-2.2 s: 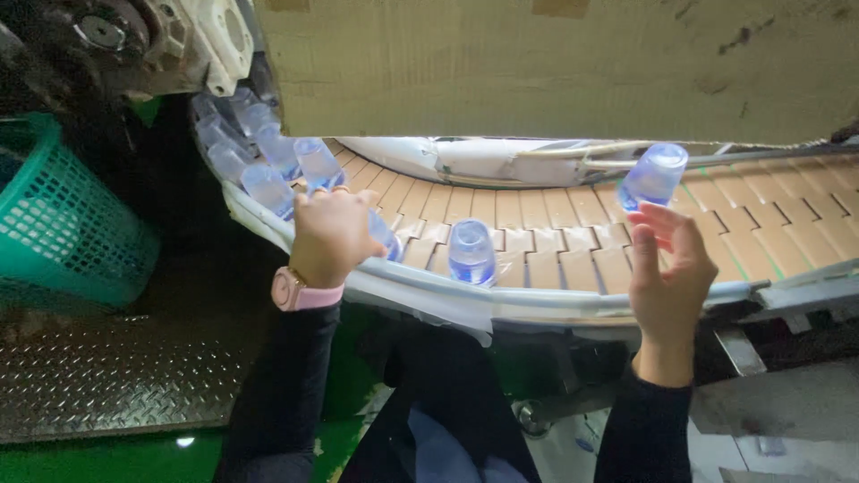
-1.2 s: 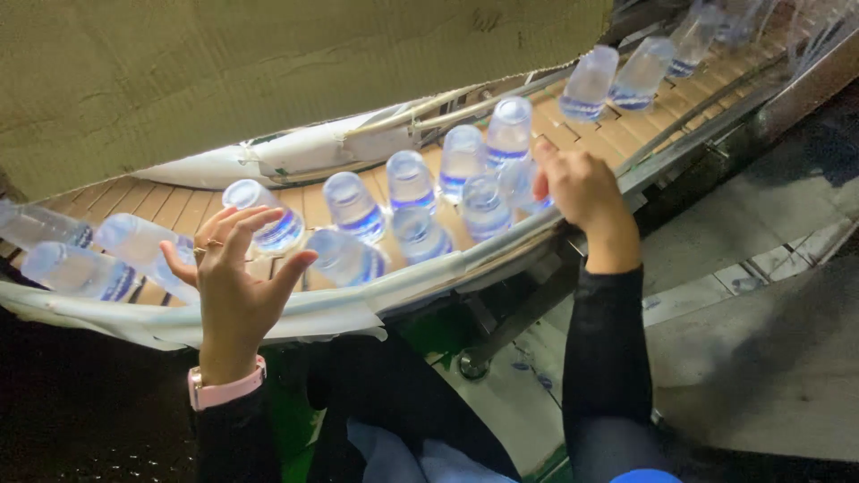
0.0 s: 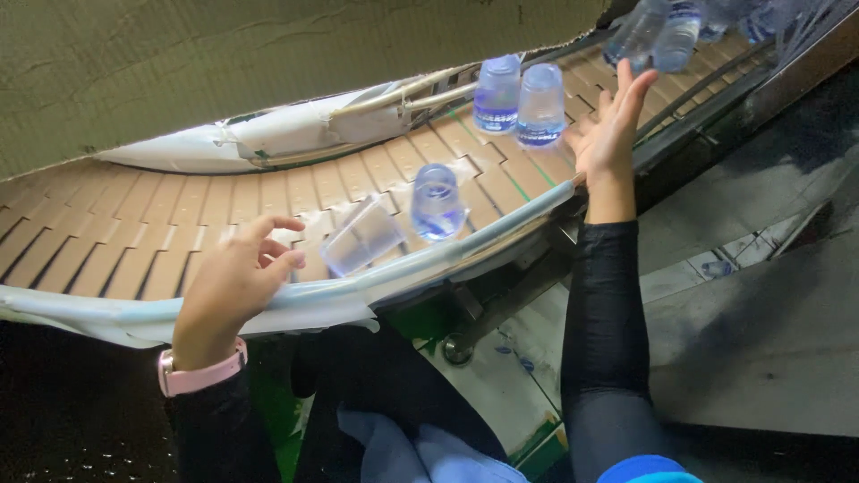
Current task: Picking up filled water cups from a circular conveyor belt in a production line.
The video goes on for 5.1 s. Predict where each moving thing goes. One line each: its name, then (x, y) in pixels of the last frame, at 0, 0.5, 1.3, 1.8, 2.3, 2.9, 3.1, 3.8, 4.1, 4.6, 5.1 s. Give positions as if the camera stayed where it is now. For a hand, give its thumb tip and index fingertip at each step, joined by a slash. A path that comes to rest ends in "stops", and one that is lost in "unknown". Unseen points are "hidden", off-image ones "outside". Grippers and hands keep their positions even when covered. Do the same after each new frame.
clear water cup with blue lid: (362, 235) (531, 153) (479, 115) (608, 37) hidden hidden hidden hidden hidden hidden hidden
clear water cup with blue lid: hidden hidden hidden hidden hidden (368, 222) (368, 222) (518, 171) (438, 167) (438, 132) (541, 82)
left hand: (301, 258)/(304, 237) (304, 246)/(282, 219) (236, 240)/(191, 220) (236, 232)/(221, 231) (252, 229)/(234, 228) (310, 247)/(261, 219) (297, 245)/(293, 252) (296, 239)/(277, 226) (296, 240)/(269, 215) (277, 258)/(261, 234) (333, 241)/(312, 201)
right hand: (655, 84)/(628, 58) (533, 101)/(585, 67) (503, 96)/(522, 70) (498, 106)/(524, 110) (632, 102)/(609, 104) (687, 103)/(689, 59) (667, 96)/(647, 75) (501, 140)/(514, 114) (434, 168)/(427, 126) (443, 174)/(463, 124) (485, 134)/(485, 121)

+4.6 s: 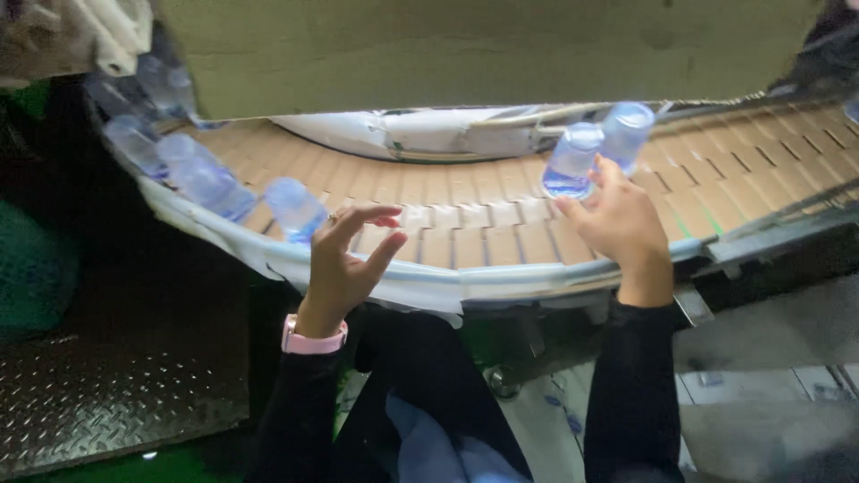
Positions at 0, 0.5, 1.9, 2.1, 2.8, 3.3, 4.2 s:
clear water cup with blue lid: (573, 161) (701, 134) hidden hidden hidden hidden hidden
clear water cup with blue lid: hidden hidden (420, 236) (433, 227) (392, 196) (509, 168) (509, 168)
clear water cup with blue lid: hidden hidden (508, 247) (508, 247) (684, 202) (661, 172) hidden
left hand: (406, 236)/(400, 211) (448, 236)/(441, 196) (447, 250)/(423, 199) (433, 239)/(416, 210) (392, 203)/(381, 164) (412, 200)/(382, 161) (406, 182)/(351, 138)
right hand: (564, 201)/(595, 160) (626, 172)/(628, 160) (844, 166)/(832, 147) (842, 172)/(841, 154) (727, 143)/(742, 127) (707, 163)/(706, 152) (628, 260)/(573, 246)

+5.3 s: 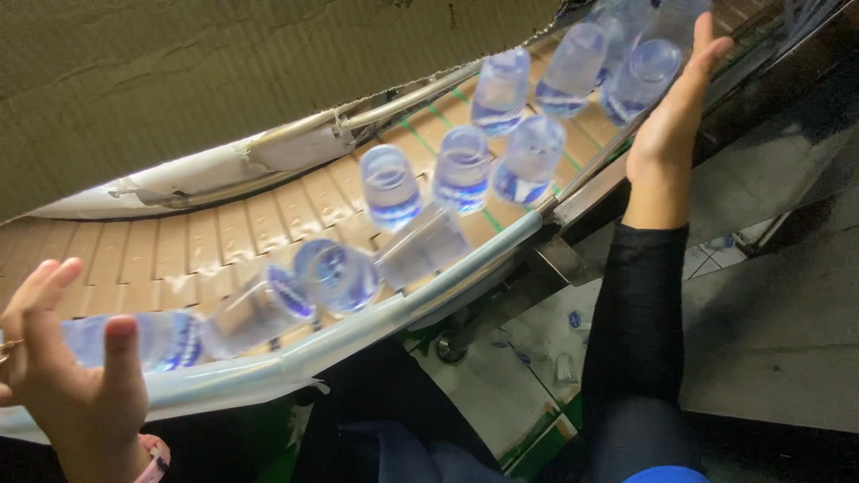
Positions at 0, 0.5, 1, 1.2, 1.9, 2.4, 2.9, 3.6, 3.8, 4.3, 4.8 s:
clear water cup with blue lid: (141, 341) (187, 326) (140, 333) (88, 334) (230, 215) (230, 215) hidden hidden hidden hidden hidden
clear water cup with blue lid: (423, 246) (423, 246) (463, 167) (437, 188) (536, 44) hidden hidden hidden hidden hidden hidden
clear water cup with blue lid: hidden hidden hidden hidden hidden hidden hidden hidden (238, 321) (238, 321) (401, 274)
left hand: (119, 326)/(75, 270) (204, 320)/(202, 292) (177, 340)/(127, 285) (128, 337)/(91, 285) (121, 371)/(69, 320) (59, 402)/(65, 325) (68, 385)/(87, 325) (95, 339)/(98, 309) (204, 349)/(138, 297) (174, 326)/(169, 304) (155, 333)/(140, 305)
right hand: (729, 58)/(711, 12) (588, 86)/(576, 43) (484, 135)/(515, 105) (441, 173)/(465, 134) (507, 126)/(519, 103) (518, 110)/(548, 80) (671, 88)/(621, 109) (682, 70)/(691, 47) (671, 79)/(676, 49) (625, 88)/(588, 47) (378, 207)/(425, 193)

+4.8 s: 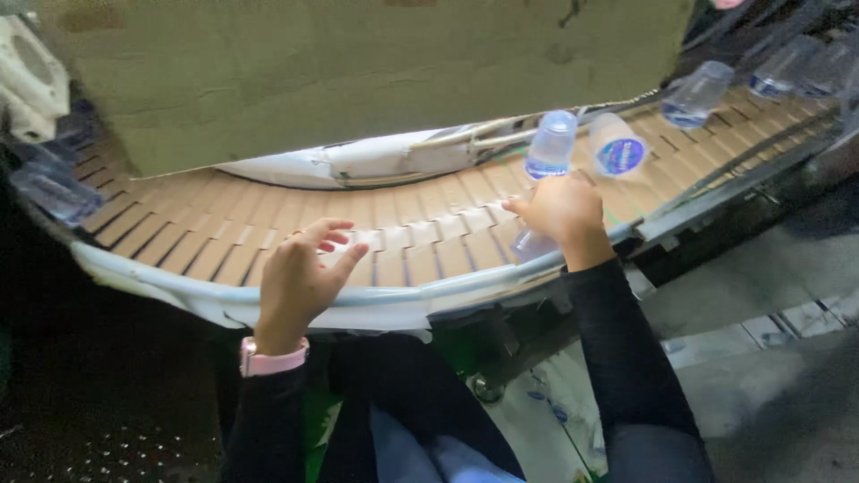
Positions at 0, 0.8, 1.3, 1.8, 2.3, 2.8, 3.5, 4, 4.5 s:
clear water cup with blue lid: (534, 241) (552, 179) (672, 154) (786, 105) hidden hidden hidden hidden hidden
clear water cup with blue lid: hidden (240, 263) (448, 165) (448, 165) hidden hidden hidden hidden hidden
clear water cup with blue lid: hidden hidden hidden hidden (323, 257) (306, 216) (316, 232) (383, 223) (383, 223)
clear water cup with blue lid: hidden hidden hidden hidden (384, 241) (384, 241) (601, 155) (525, 163) (674, 100)
left hand: (365, 244)/(353, 227) (260, 270)/(225, 223) (407, 229)/(380, 155) (321, 232)/(291, 198) (349, 267)/(321, 235) (316, 229)/(273, 212) (327, 249)/(325, 203) (302, 248)/(257, 206) (245, 243)/(204, 232)
right hand: (505, 204)/(538, 203) (566, 168)/(568, 158) (671, 152)/(684, 172) (654, 153)/(603, 187) (786, 135)/(765, 129) (734, 145)/(703, 131) (578, 202)/(584, 141) (515, 198)/(516, 146) (507, 190)/(510, 183)

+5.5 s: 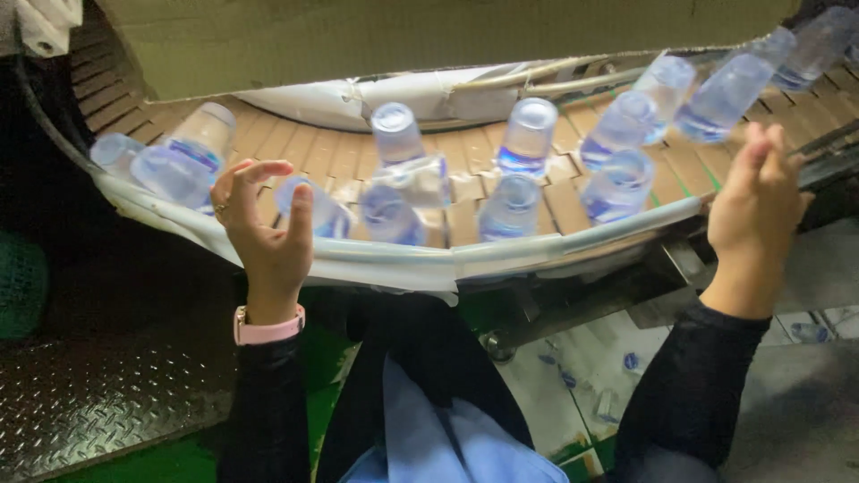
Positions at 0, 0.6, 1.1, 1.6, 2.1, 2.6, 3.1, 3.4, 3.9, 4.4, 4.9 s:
clear water cup with blue lid: (174, 174) (394, 186) (471, 187) (749, 87) hidden hidden hidden hidden hidden hidden hidden
clear water cup with blue lid: hidden (363, 221) (396, 222) (374, 162) (551, 122) hidden hidden hidden hidden hidden hidden
clear water cup with blue lid: hidden hidden (430, 143) (563, 126) (637, 95) (637, 95) hidden hidden hidden hidden hidden
clear water cup with blue lid: hidden hidden hidden hidden hidden (395, 163) (600, 104) (600, 104) hidden hidden hidden
clear water cup with blue lid: hidden hidden hidden hidden hidden hidden hidden (220, 191) (410, 213) (439, 110) (373, 146)
left hand: (301, 188)/(290, 174) (396, 196)/(376, 150) (410, 235)/(409, 178) (377, 199)/(356, 119) (296, 210)/(260, 132) (390, 174)/(404, 115) (399, 201)/(380, 129) (374, 218)/(350, 156) (406, 221)/(370, 181) (409, 150)/(381, 106) (354, 172)/(332, 112)
right hand: (762, 147)/(750, 126) (535, 204)/(551, 152) (478, 203)/(450, 157) (570, 145)/(566, 104) (566, 160)/(570, 125) (563, 156)/(567, 149) (602, 176)/(553, 217) (730, 113)/(731, 92) outside (854, 122)/(813, 74) (718, 89)/(759, 75)

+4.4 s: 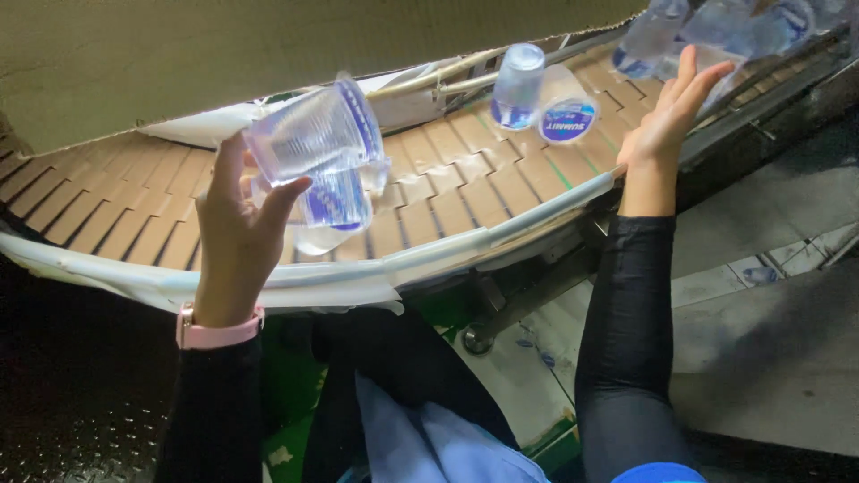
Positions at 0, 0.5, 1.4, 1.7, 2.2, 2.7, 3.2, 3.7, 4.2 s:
clear water cup with blue lid: (311, 131) (281, 170) (495, 83) hidden hidden hidden hidden hidden hidden
clear water cup with blue lid: hidden hidden hidden hidden hidden hidden (327, 230) (327, 230) (597, 97)
left hand: (301, 173)/(269, 131) (274, 198)/(238, 140) (299, 203)/(229, 148) (300, 234)/(235, 167) (306, 245)/(251, 170) (310, 245)/(253, 171) (321, 244)/(264, 170) (319, 235)/(265, 172) (312, 230)/(261, 177)
right hand: (724, 85)/(693, 42) (605, 68)/(644, 49) (516, 110)/(532, 75) (390, 236)/(387, 211) (494, 148)/(496, 109) (637, 71)/(618, 135) (757, 56)/(742, 45) (712, 72)/(705, 51) (587, 93)/(592, 79)

